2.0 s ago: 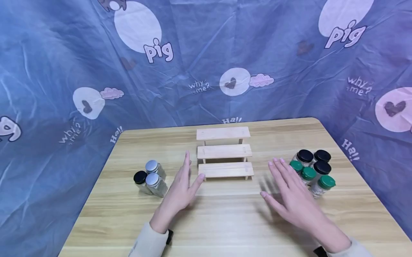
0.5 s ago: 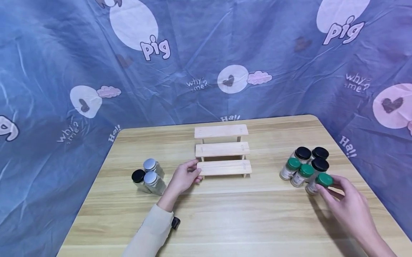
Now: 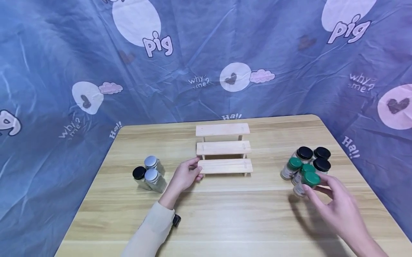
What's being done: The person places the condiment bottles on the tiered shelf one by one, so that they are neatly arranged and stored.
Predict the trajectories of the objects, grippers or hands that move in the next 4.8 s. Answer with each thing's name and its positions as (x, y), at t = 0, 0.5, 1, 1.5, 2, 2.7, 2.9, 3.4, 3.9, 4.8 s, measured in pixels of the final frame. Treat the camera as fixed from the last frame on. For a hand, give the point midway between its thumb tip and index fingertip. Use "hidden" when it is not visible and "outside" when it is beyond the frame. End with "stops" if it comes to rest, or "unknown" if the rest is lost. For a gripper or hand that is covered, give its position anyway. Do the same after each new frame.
green-capped spice bottle: (307, 183) (259, 155) (222, 129) (208, 121) (203, 121) stops
green-capped spice bottle: (305, 171) (305, 171) (305, 171) (305, 171) (305, 171) (305, 171) (305, 171) (305, 171) (303, 178) (292, 177)
right hand: (315, 183) (265, 153) (226, 125) (212, 116) (209, 115) (264, 135) (284, 143) (321, 175) (314, 176) (299, 177)

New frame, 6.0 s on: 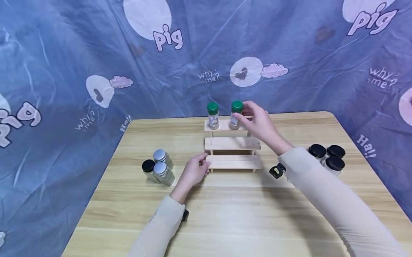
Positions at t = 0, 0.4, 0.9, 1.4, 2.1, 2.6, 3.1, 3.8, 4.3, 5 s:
black-lidded jar of white powder: (332, 167) (332, 167) (332, 167) (332, 167) (332, 167) (333, 171) (332, 171) (341, 156) (312, 132) (263, 114)
right hand: (241, 110) (238, 111) (240, 111) (266, 125) (336, 150) (343, 169) (340, 172) (353, 155) (323, 131) (271, 110)

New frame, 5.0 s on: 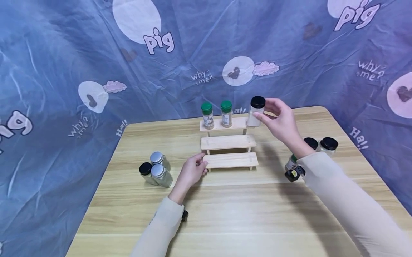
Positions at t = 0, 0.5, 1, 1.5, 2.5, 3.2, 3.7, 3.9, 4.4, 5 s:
black-lidded jar of white powder: (256, 111) (246, 112) stops
black-lidded jar of pale greenish spice: (327, 148) (327, 148) (327, 148) (327, 148) (324, 150) (337, 141) (340, 126) (324, 124) (269, 128) (221, 134)
right hand: (264, 107) (252, 107) (260, 108) (301, 125) (330, 151) (345, 142) (350, 125) (334, 122) (278, 128) (228, 132)

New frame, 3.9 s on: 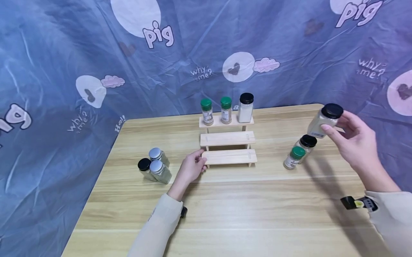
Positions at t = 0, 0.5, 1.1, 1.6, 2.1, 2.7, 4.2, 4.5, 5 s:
black-lidded jar of pale greenish spice: (325, 121) (269, 125) (221, 131) (210, 130) stops
green-capped spice bottle: (294, 157) (294, 157) (294, 157) (294, 157) (294, 157) hidden (290, 158) (286, 156) (258, 139)
right hand: (334, 120) (277, 125) (227, 128) (215, 128) (219, 128) (268, 138) (299, 155) (294, 153) (264, 136)

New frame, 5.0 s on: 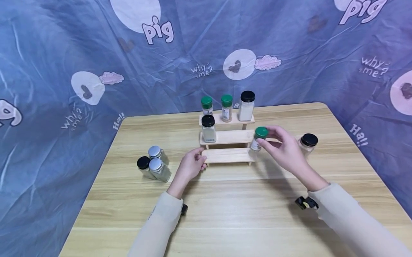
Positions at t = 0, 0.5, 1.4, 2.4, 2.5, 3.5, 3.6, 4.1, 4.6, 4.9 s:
green-capped spice bottle: (259, 138) (235, 129) stops
black-lidded jar of tan powder: (306, 146) (306, 146) (306, 146) (306, 146) (304, 148) (282, 138) (277, 135) (257, 129) (251, 127) (251, 126)
right hand: (265, 135) (240, 125) (243, 123) (315, 140) (315, 143) (291, 136) (286, 133) (264, 125) (257, 122) (257, 122)

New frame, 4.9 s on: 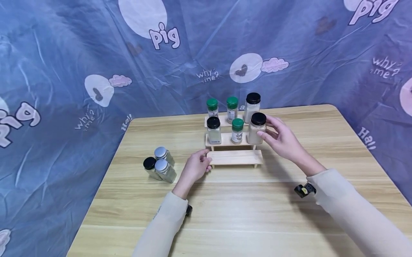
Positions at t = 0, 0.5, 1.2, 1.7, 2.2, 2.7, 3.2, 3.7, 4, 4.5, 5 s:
small black-capped glass spice jar: (152, 168) (152, 168) (152, 168) (152, 168) (152, 168) (152, 168) (152, 174) (157, 180) (179, 177) (224, 164) (249, 152)
left hand: (214, 155) (214, 155) (212, 154) (187, 160) (149, 167) (158, 170) (157, 176) (161, 182) (183, 180) (229, 164) (254, 152)
right hand: (263, 125) (268, 125) (264, 151) (263, 154) stops

